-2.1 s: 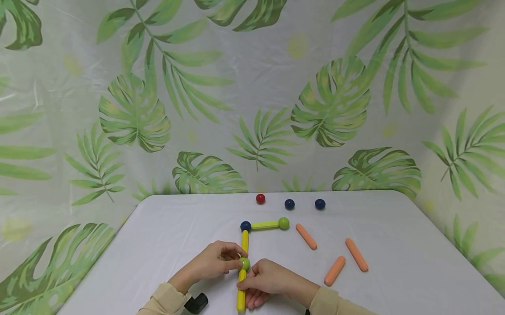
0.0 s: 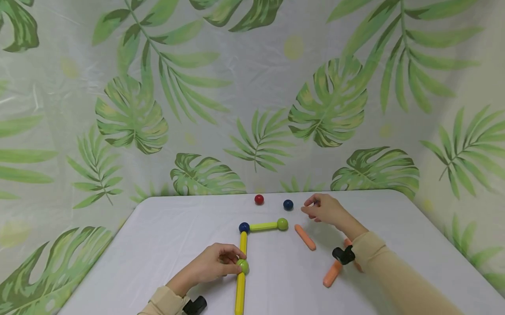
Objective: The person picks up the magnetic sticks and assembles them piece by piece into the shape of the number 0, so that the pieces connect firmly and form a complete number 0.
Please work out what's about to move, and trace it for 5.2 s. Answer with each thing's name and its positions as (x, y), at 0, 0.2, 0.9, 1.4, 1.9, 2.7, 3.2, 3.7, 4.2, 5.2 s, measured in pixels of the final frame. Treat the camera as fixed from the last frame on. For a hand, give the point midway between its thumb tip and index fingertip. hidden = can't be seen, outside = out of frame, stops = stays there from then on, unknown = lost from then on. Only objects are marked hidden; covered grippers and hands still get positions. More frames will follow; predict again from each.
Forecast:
dark blue magnetic ball: (318, 204) (318, 204) (318, 204) (318, 204) (318, 207) (314, 211) (303, 222) (293, 237) (281, 263) (259, 311)
right hand: (306, 208) (314, 202) (320, 201) (320, 202) (319, 206) (315, 211) (303, 222) (293, 237) (282, 262) (261, 308)

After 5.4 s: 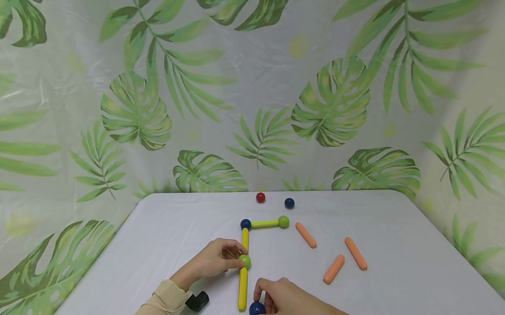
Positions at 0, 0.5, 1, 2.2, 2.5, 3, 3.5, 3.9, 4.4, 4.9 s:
dark blue magnetic ball: (257, 309) (251, 310) (248, 309) stops

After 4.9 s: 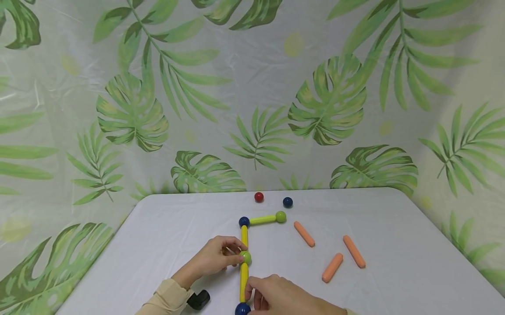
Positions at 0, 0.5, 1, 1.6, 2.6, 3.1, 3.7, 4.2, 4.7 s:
orange magnetic stick: (332, 268) (332, 268) (332, 268) (332, 268) (321, 268) (296, 283) (270, 301) (264, 303) (265, 302)
left hand: (250, 253) (248, 255) (245, 272) (247, 301) (246, 306) (244, 300) stops
right hand: (252, 306) (274, 288) (309, 263) (334, 258) (332, 269) (308, 283) (285, 301) (279, 303) (279, 302)

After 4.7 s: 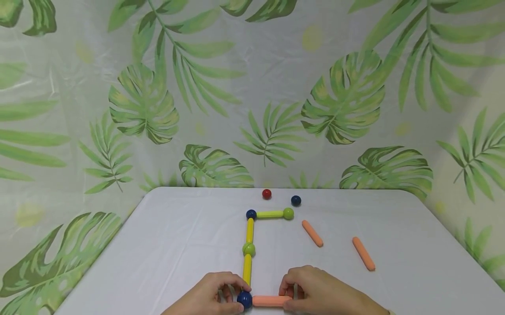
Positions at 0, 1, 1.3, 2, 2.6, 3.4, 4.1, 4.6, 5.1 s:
dark blue magnetic ball: (296, 200) (296, 200) (296, 200) (296, 200) (296, 203) (305, 206) (311, 229) (313, 263) (307, 285)
right hand: (287, 301) (301, 228) (300, 209) (298, 199) (296, 203) (305, 205) (310, 230) (313, 261) (308, 283)

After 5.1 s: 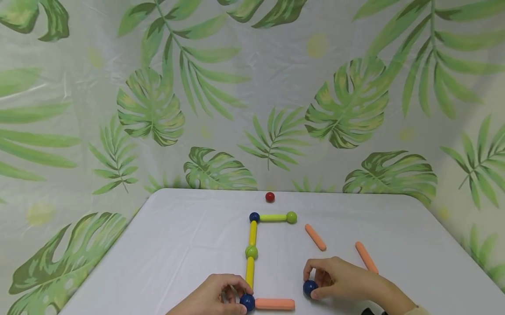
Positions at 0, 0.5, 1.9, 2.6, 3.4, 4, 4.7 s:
dark blue magnetic ball: (310, 288) (308, 299) (304, 303) stops
left hand: (253, 299) (253, 299) (254, 298) (262, 288) (290, 296) (292, 300) (292, 301)
right hand: (311, 286) (309, 295) (313, 272) (326, 233) (319, 232) (318, 237) (316, 240)

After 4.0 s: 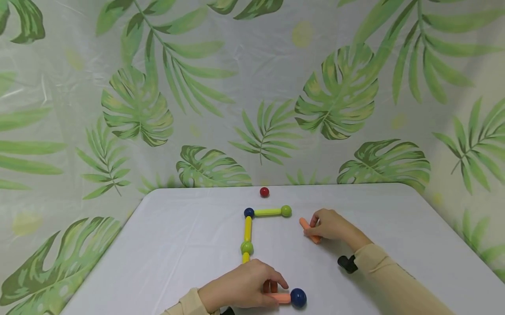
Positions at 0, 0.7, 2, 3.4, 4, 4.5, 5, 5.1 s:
orange magnetic stick: (309, 230) (308, 234) (301, 261) (296, 266) (295, 266) stops
left hand: (287, 294) (286, 296) (286, 296) (286, 295) (286, 296) (285, 287) (272, 223) (269, 215)
right hand: (312, 230) (310, 234) (302, 259) (298, 264) (296, 265) stops

